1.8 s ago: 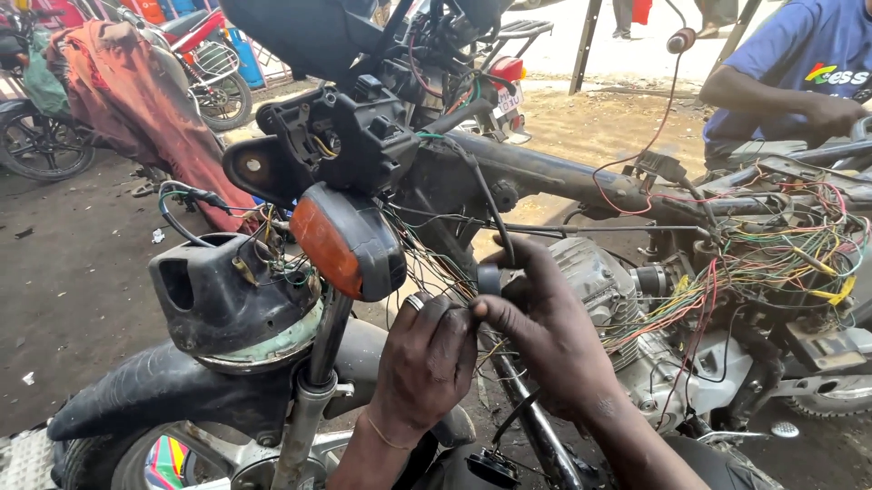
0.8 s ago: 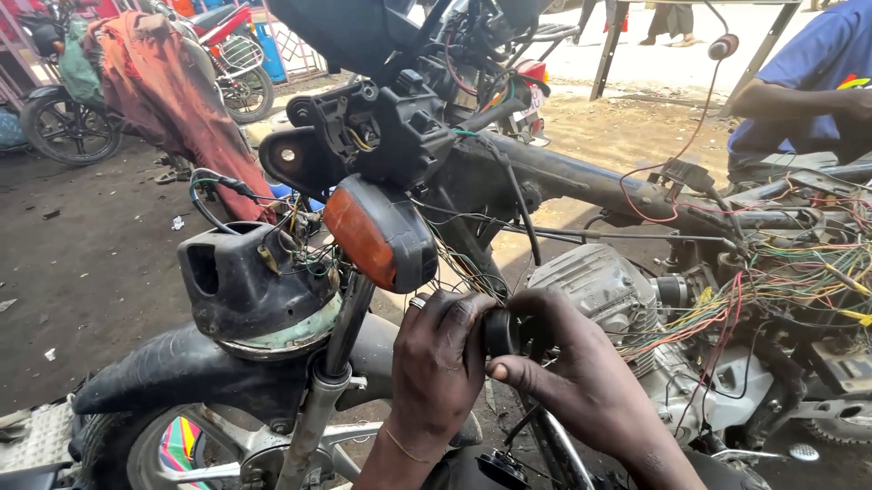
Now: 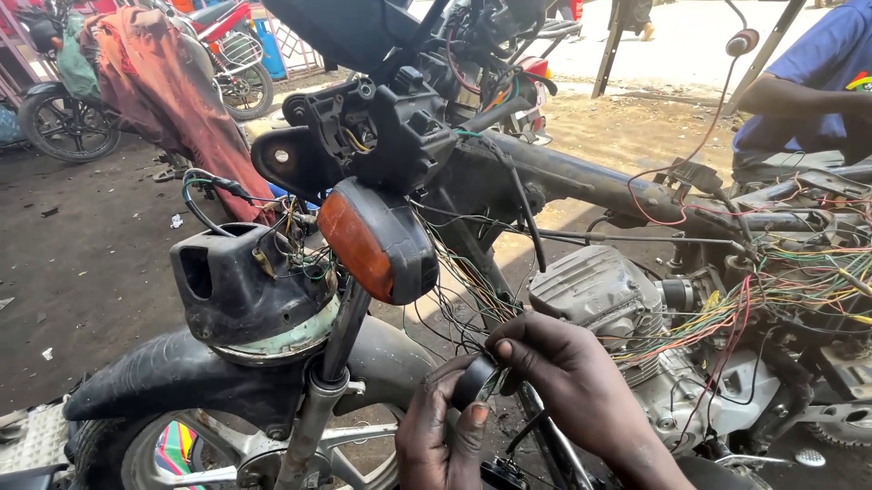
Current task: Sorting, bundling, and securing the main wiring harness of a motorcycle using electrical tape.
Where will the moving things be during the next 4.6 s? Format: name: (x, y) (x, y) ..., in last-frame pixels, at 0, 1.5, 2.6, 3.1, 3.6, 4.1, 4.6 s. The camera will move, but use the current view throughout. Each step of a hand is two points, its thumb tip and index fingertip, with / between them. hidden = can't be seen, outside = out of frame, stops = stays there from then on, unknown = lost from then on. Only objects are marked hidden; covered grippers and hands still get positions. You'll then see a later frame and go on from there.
black electrical tape roll: (477, 381) (487, 358) (479, 370) (472, 369) (472, 374) (464, 379) (460, 410)
left hand: (476, 405)/(481, 370) (453, 370)/(457, 353) (449, 377)/(451, 370) (440, 381)/(451, 382) (443, 373)/(444, 381) (437, 371)/(438, 407) (420, 374)/(439, 401)
right hand: (495, 347)/(489, 359) (495, 366)/(486, 341) (485, 397)/(484, 382) (473, 392)/(490, 388) (460, 404)/(484, 398) (452, 411)/(482, 403) (444, 448)/(479, 432)

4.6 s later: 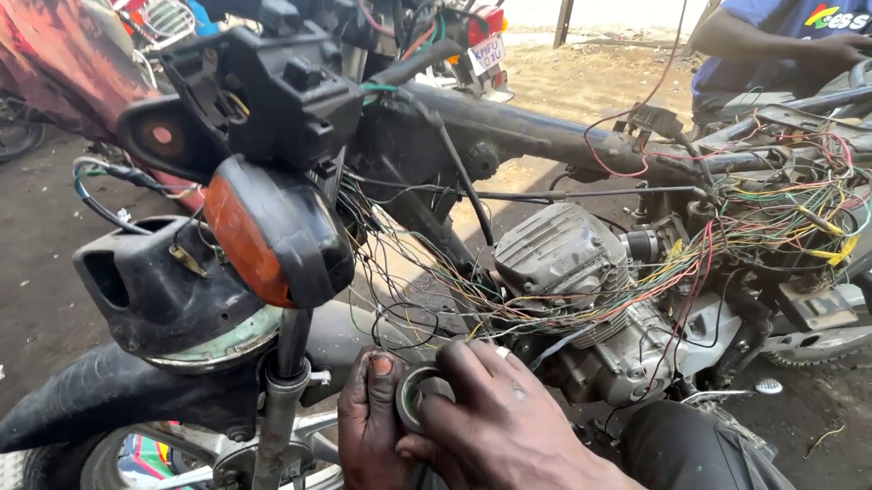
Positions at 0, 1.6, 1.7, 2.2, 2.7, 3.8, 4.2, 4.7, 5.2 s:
black electrical tape roll: (422, 397) (603, 396) (626, 365) (648, 304) hidden (708, 308) (715, 298) (691, 292) (707, 277)
multicolored wiring harness: (664, 276) (664, 276) (664, 276) (651, 263) (674, 235) (681, 244) (692, 248) (671, 234) (678, 243)
left hand: (381, 361)/(403, 387) (545, 357)/(545, 358) (574, 363)/(571, 341) (662, 242)/(638, 215) (662, 240)/(659, 257) (682, 255)/(672, 241) (697, 294)/(686, 292) (674, 276)/(655, 270) (672, 246)/(685, 248)
right hand: (400, 448)/(442, 421) (646, 385)/(573, 377) (643, 356)/(654, 376) (654, 254)/(632, 254) (689, 280)/(669, 283) (773, 287)/(724, 289) (769, 291)/(719, 290) (672, 284)/(664, 297) (736, 289)/(715, 278)

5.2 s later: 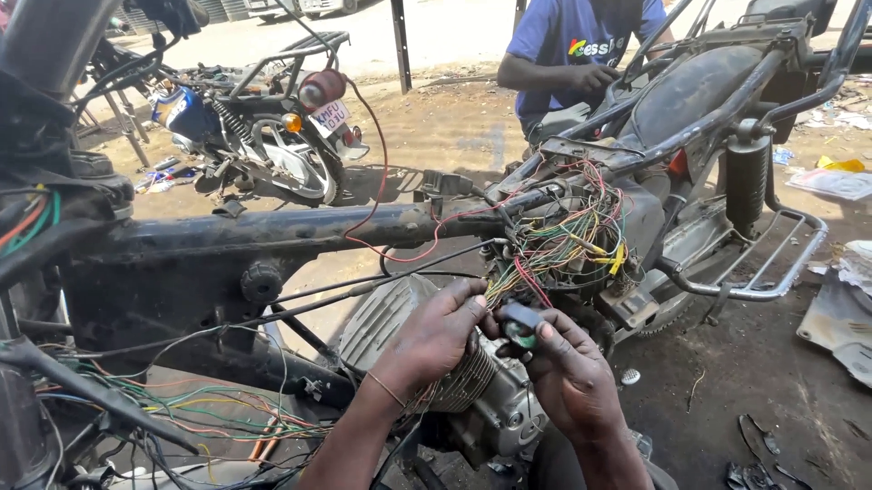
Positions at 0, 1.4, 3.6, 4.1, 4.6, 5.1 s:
black electrical tape roll: (519, 324) hidden outside (601, 425) (578, 427) (585, 413)
multicolored wiring harness: (493, 293) (498, 299) (510, 282) (496, 277) (500, 284) (510, 285)
thin black wire: hidden (536, 369) hidden (576, 340) (565, 352) (560, 342)
left hand: (483, 302)/(499, 296) (493, 315)/(512, 307) (504, 284)/(499, 310) (493, 280)/(500, 286) (497, 287)/(499, 295) (534, 346)/(533, 336)
right hand: (544, 329)/(526, 322) (540, 379)/(539, 385) outside (591, 393)/(573, 392) (576, 397)/(548, 393) (579, 363)/(564, 367)

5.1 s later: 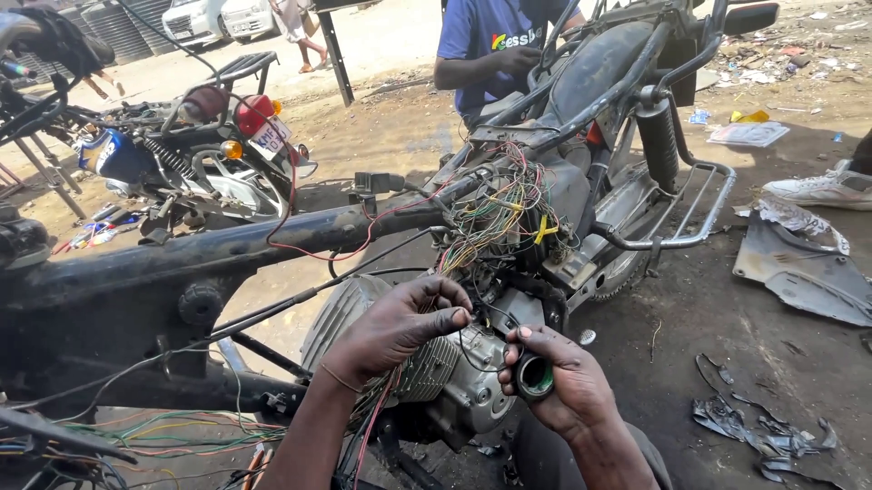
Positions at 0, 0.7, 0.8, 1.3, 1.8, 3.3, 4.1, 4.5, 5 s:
black electrical tape roll: (534, 376) hidden hidden hidden hidden hidden hidden (473, 352) (502, 334)
multicolored wiring harness: (444, 269) (437, 269) (436, 269) (426, 262) (426, 264) (443, 278) (436, 277) (445, 274) (444, 274)
thin black wire: (499, 314) hidden hidden hidden (473, 349) (489, 327) (457, 318) (461, 313) (462, 313)
left hand: (469, 320)/(470, 312) (447, 290)/(447, 311) (445, 288)/(447, 311) (429, 274)/(431, 285) (430, 279)/(428, 289) (461, 328)/(463, 329) (456, 321)/(452, 325) (460, 315)/(471, 307) (455, 307)/(458, 310)
right hand: (523, 331)/(510, 338) (418, 395)/(430, 354) (418, 400)/(425, 383) (465, 393)/(483, 418) (448, 426)/(476, 443) (432, 372)/(441, 401) (461, 323)/(455, 317) (468, 325)/(454, 323) (523, 274)/(508, 319)

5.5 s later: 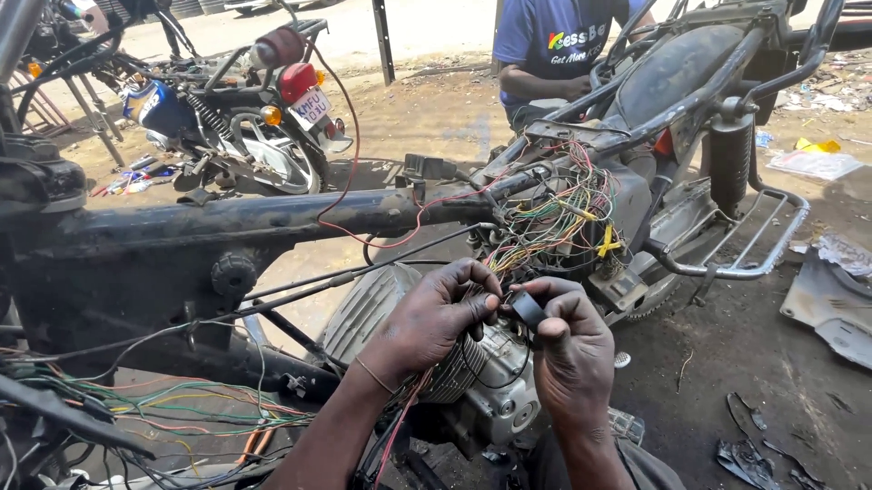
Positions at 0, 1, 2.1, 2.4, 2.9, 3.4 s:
left hand: (499, 301)/(497, 297) (491, 300)/(489, 306) (503, 299)/(502, 313) (513, 320)/(498, 310) (491, 306)/(503, 306) (491, 306)/(499, 308)
right hand: (550, 326)/(547, 326) (516, 320)/(523, 333) (514, 326)/(523, 330) (505, 334)/(517, 331) (509, 333)/(522, 331) (513, 334)/(523, 341)

